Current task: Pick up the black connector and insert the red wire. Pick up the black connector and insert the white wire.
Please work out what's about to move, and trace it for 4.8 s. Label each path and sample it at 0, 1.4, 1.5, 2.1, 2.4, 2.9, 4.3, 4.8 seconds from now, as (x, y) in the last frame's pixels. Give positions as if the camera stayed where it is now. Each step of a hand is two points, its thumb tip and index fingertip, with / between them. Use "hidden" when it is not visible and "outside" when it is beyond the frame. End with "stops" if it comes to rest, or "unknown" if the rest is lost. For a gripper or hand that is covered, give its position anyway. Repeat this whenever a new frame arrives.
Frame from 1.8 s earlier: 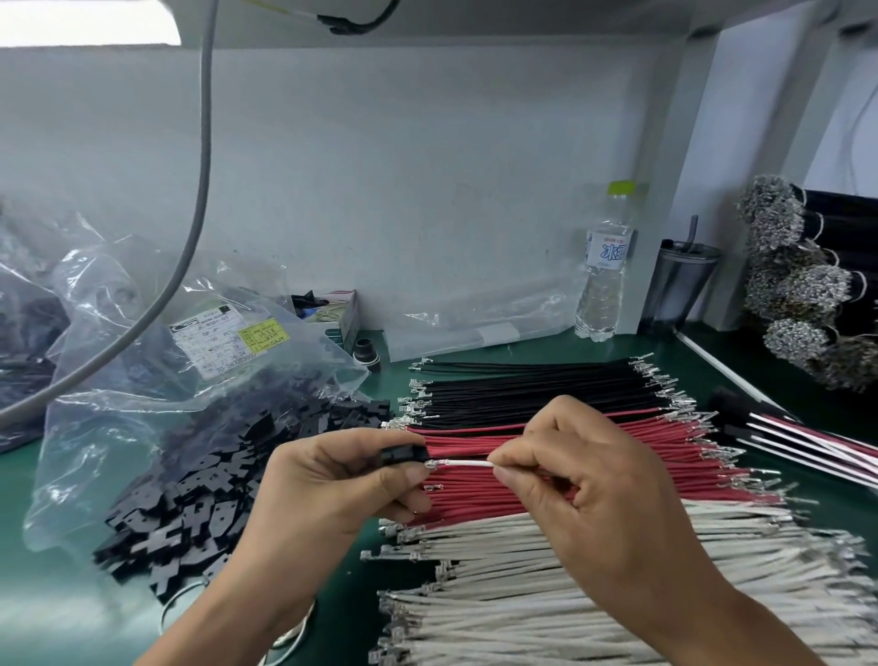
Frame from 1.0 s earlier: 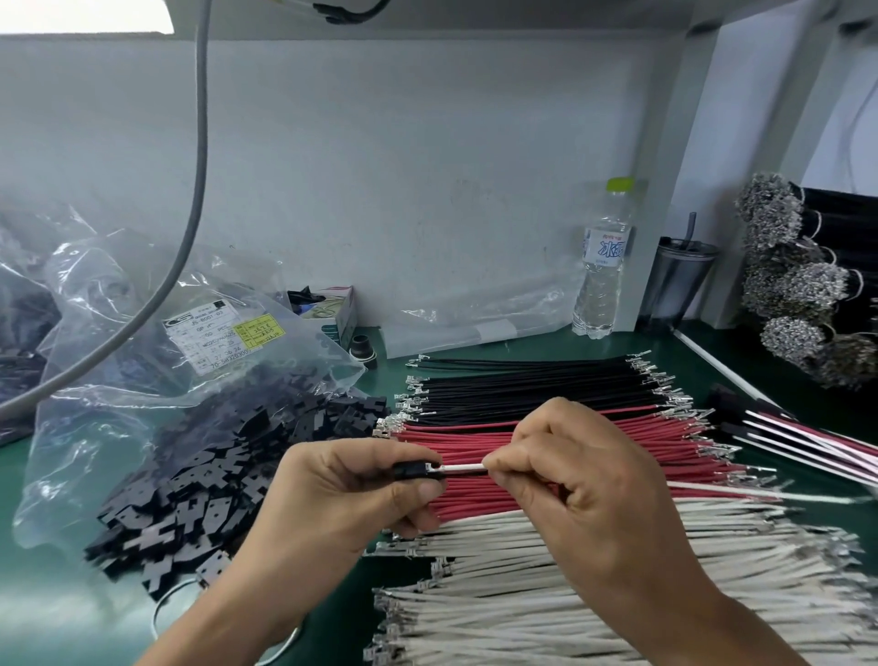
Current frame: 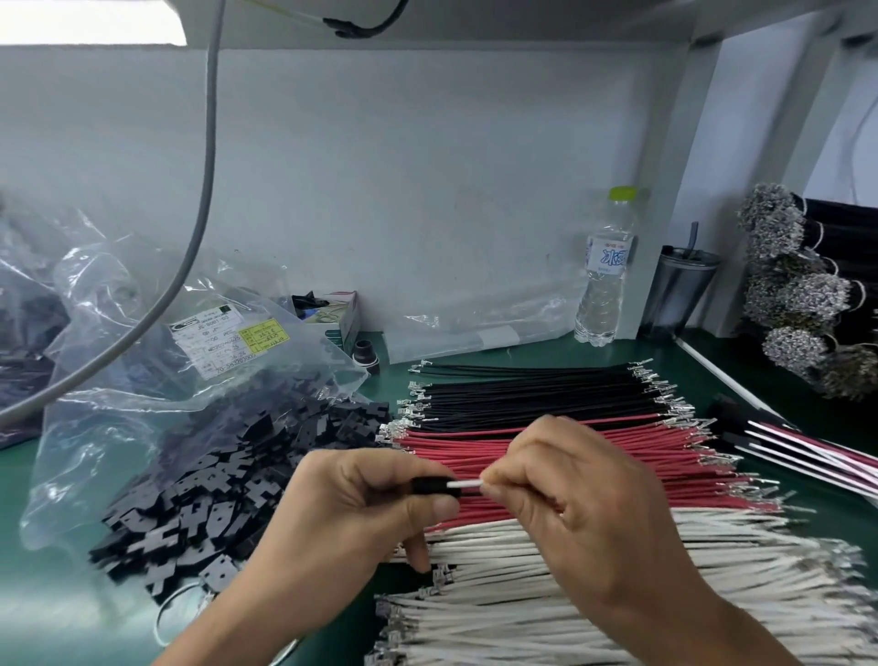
black connector: hidden (331, 429) (339, 421) (347, 439) (372, 431) (422, 469) (397, 440) (383, 434)
black wire: hidden hidden hidden (458, 370) (468, 382) (471, 449) (447, 435) (462, 430)
left hand: (454, 507)/(456, 484) (339, 447)/(358, 428) (333, 441)/(357, 407) (371, 459)/(375, 418) (375, 446)/(393, 402) (437, 488)/(439, 456) (412, 453)/(408, 426) (394, 441)/(391, 417)
right hand: (485, 470)/(491, 479) (511, 384)/(493, 378) (469, 390)/(450, 383) (504, 364)/(479, 375) (520, 367)/(495, 358) (518, 430)/(494, 424) (484, 442)/(473, 426) (480, 468)/(461, 468)

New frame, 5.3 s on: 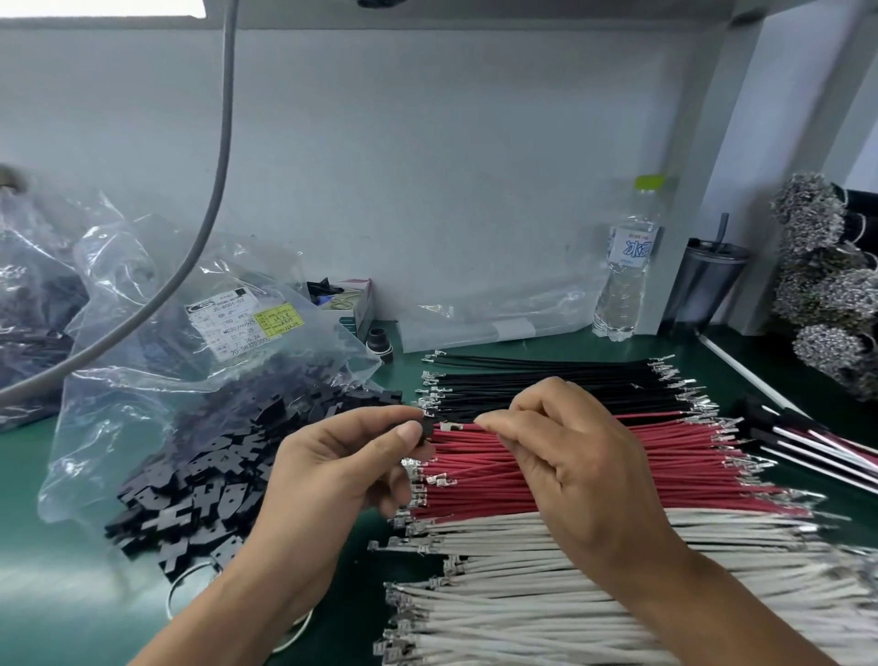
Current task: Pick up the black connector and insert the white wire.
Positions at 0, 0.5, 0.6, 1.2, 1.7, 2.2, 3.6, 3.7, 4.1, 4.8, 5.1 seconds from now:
black connector: (421, 430) (419, 435) (424, 436) (416, 440) (428, 449) (432, 457) (415, 441) (415, 441) (412, 442) (416, 449) (419, 457)
black wire: hidden hidden hidden (682, 465) (675, 473) (675, 481) (484, 448) (483, 448) hidden hidden hidden
red wire: (471, 427) (474, 420) (467, 431) (455, 440) (454, 448) (474, 453) (484, 441) (476, 441) hidden hidden hidden
white wire: hidden hidden hidden hidden hidden hidden (496, 411) (481, 434) (466, 453) stops
left hand: (415, 439)/(419, 422) (410, 436)/(428, 427) (411, 436)/(429, 429) (408, 438)/(428, 434) (419, 439)/(438, 446) (449, 476)/(449, 462) (429, 459)/(427, 437) (429, 459)/(428, 439) (429, 463)/(430, 440) (432, 469)/(435, 451) (436, 476)/(439, 458)
right hand: (507, 432)/(487, 414) (524, 432)/(490, 402) (525, 435)/(489, 409) (526, 421)/(483, 426) (498, 450)/(468, 435) (493, 443)/(492, 453) (519, 428)/(514, 436) (507, 444)/(500, 451) (495, 455)/(487, 461) (502, 444)/(495, 450) (499, 449)/(493, 451)

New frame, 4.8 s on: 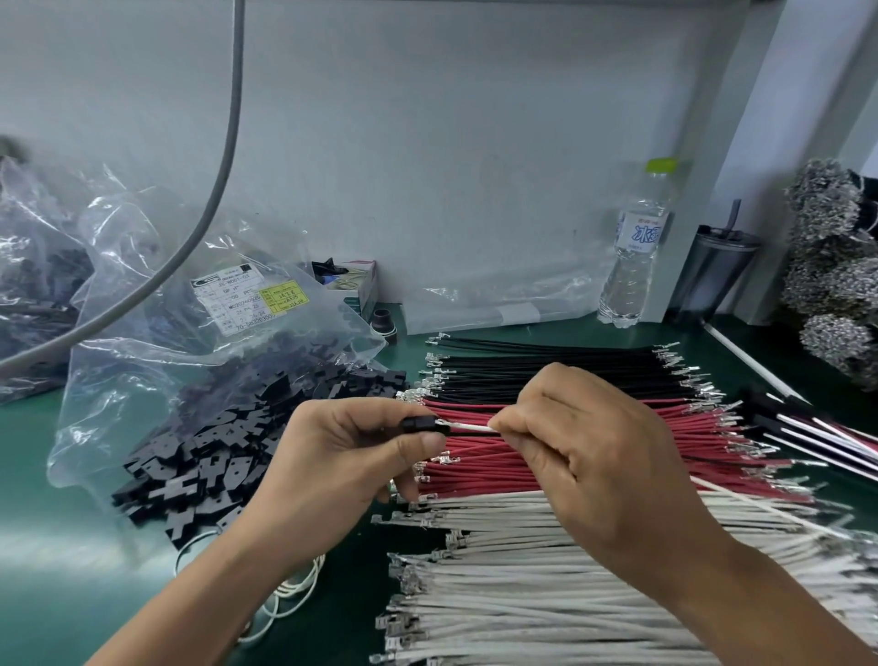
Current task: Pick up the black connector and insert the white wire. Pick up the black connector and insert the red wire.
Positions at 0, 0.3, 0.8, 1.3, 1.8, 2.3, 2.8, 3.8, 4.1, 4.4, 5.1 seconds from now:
black connector: (421, 424) (424, 432) (423, 440) (420, 442) (424, 441) (462, 496) (440, 453) hidden hidden hidden hidden
white wire: (475, 428) (476, 431) (473, 432) (473, 440) (468, 440) (471, 445) (473, 450) hidden hidden hidden hidden
left hand: (437, 444)/(440, 427) (441, 451)/(443, 434) (441, 457)/(440, 445) (441, 462)/(440, 447) (444, 466)/(442, 446) (494, 511)/(491, 526) (468, 471)/(462, 453) unknown
right hand: (507, 421)/(499, 427) (504, 426)/(498, 429) (516, 426)/(507, 427) (502, 436)/(492, 444) (485, 441)/(478, 444) (462, 449)/(467, 459) (488, 436)/(493, 445) unknown

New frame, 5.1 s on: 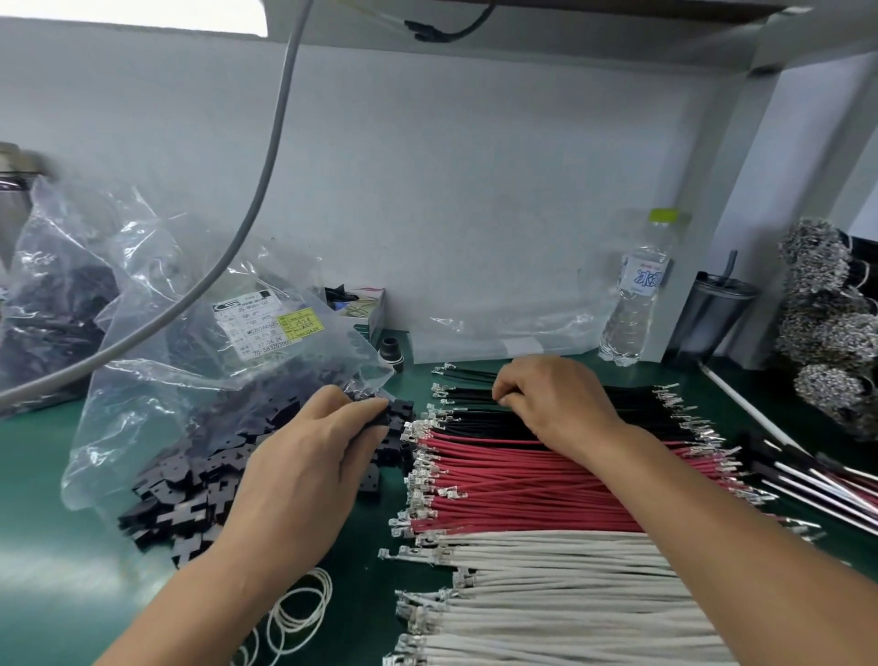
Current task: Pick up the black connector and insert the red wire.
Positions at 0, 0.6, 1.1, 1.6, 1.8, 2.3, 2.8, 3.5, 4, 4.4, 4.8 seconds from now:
black connector: (376, 420) (406, 433) (439, 463) (435, 461) (435, 460) (446, 466) (442, 468) (450, 476) (401, 414) (403, 409) (413, 429)
black wire: hidden (495, 358) (495, 453) (497, 461) (496, 462) (497, 453) (492, 471) (482, 476) (517, 355) (576, 346) hidden
black wire: hidden hidden hidden (491, 480) (488, 476) (493, 475) (482, 481) (484, 475) (486, 472) (478, 386) hidden
left hand: (381, 425)/(388, 396) (414, 450)/(407, 422) (451, 482)/(446, 448) (451, 482)/(447, 447) (448, 482)/(446, 446) (457, 486)/(452, 451) (457, 493)/(458, 457) (466, 496)/(463, 460) (405, 426)/(399, 406) (404, 423)/(402, 403) (408, 430)/(409, 406)
right hand: (498, 393)/(492, 393) (558, 365)/(526, 354) (528, 453)/(517, 448) (525, 461)/(520, 456) (523, 463)/(518, 458) (522, 456)/(516, 455) (512, 480)/(505, 471) (494, 467)/(494, 473) (508, 460)/(486, 446) (499, 390)/(488, 376) (499, 487)/(498, 485)

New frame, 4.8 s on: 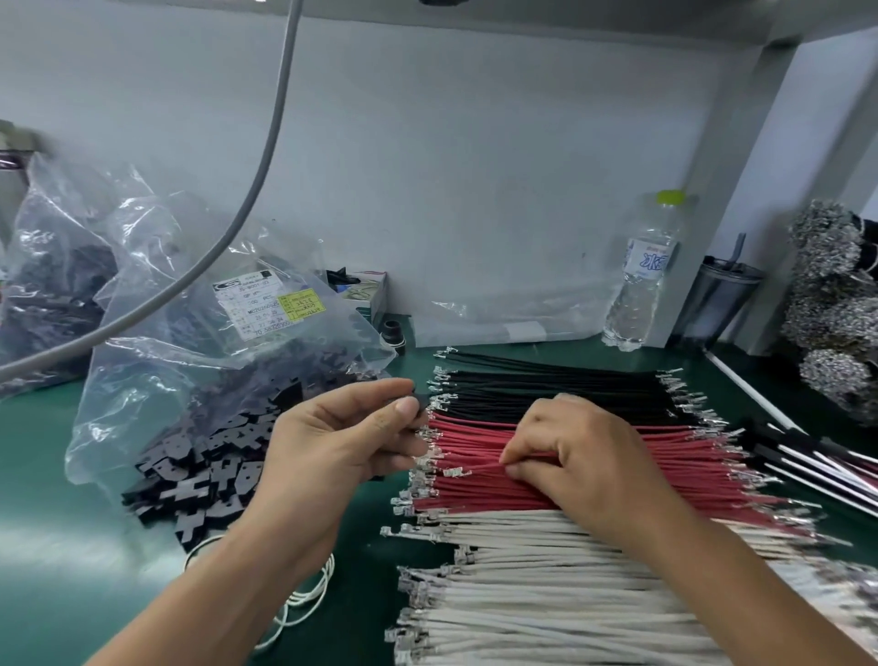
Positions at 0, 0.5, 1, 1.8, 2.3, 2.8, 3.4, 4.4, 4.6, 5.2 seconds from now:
black connector: (416, 408) (428, 416) (456, 437) (450, 444) (448, 444) (449, 455) (456, 457) (450, 449) stops
black wire: hidden hidden hidden hidden hidden hidden (492, 474) (538, 474) (536, 474) hidden
red wire: (486, 468) (510, 422) (506, 434) (512, 440) (508, 438) (497, 454) (492, 465) (538, 466) (536, 465) hidden
left hand: (411, 409)/(411, 386) (419, 422)/(420, 407) (444, 441)/(455, 435) (450, 438)/(461, 441) (445, 432)/(463, 437) (449, 435)/(466, 446) (473, 475)/(468, 456) (466, 459)/(459, 445) stops
right hand: (501, 468)/(500, 465) (540, 439)/(523, 423) (533, 442)/(523, 435) (535, 438)/(531, 437) (537, 435)/(533, 432) (531, 442)/(531, 448) (507, 468)/(507, 477) (472, 594)/(466, 558) (478, 593)/(468, 567) (492, 564)/(491, 560)

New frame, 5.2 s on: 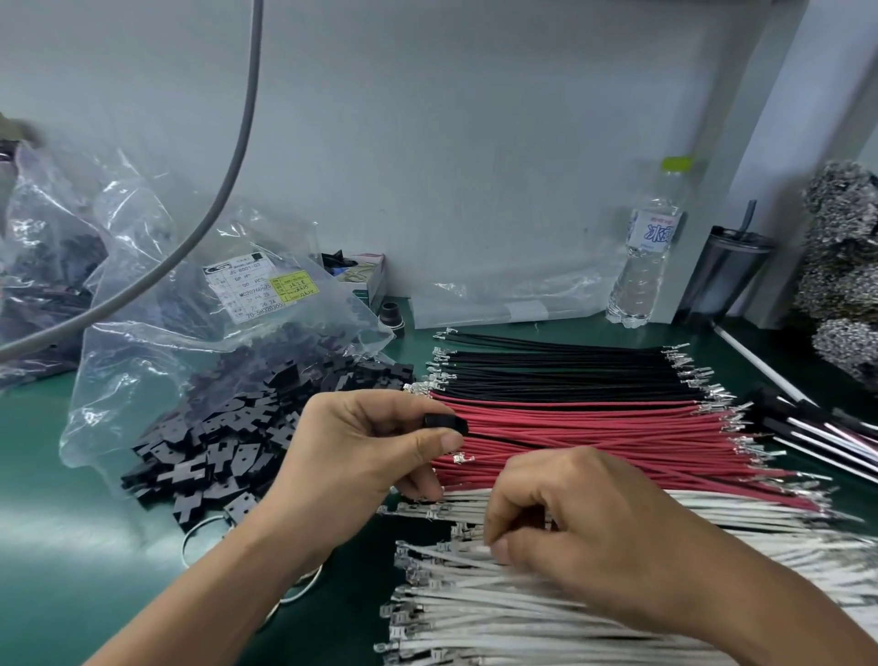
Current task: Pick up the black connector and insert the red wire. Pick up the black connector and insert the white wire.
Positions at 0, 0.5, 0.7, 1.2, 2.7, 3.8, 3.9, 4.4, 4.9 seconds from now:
black connector: (443, 424) (447, 423) (444, 423) (451, 443) (417, 388) hidden hidden hidden hidden
white wire: (476, 552) (497, 432) (490, 437) (489, 449) (505, 399) hidden hidden hidden hidden
black connector: hidden hidden hidden hidden hidden (364, 432) (363, 420) (377, 407) (383, 403)
black wire: hidden hidden hidden hidden hidden hidden hidden (475, 377) (491, 291)
left hand: (458, 439)/(454, 416) (462, 446)/(460, 416) (459, 446)/(457, 416) (472, 464)/(470, 443) (427, 406)/(434, 389) (375, 427)/(373, 413) (367, 426)/(373, 405) (383, 420)/(395, 396) (387, 417)/(398, 385)
right hand: (486, 540)/(485, 535) (511, 433)/(509, 440) (502, 443)/(498, 447) (503, 444)/(505, 455) (514, 412)/(511, 400) (779, 382)/(780, 382) (638, 374)/(630, 370) (486, 378)/(487, 383) (508, 299)/(505, 297)

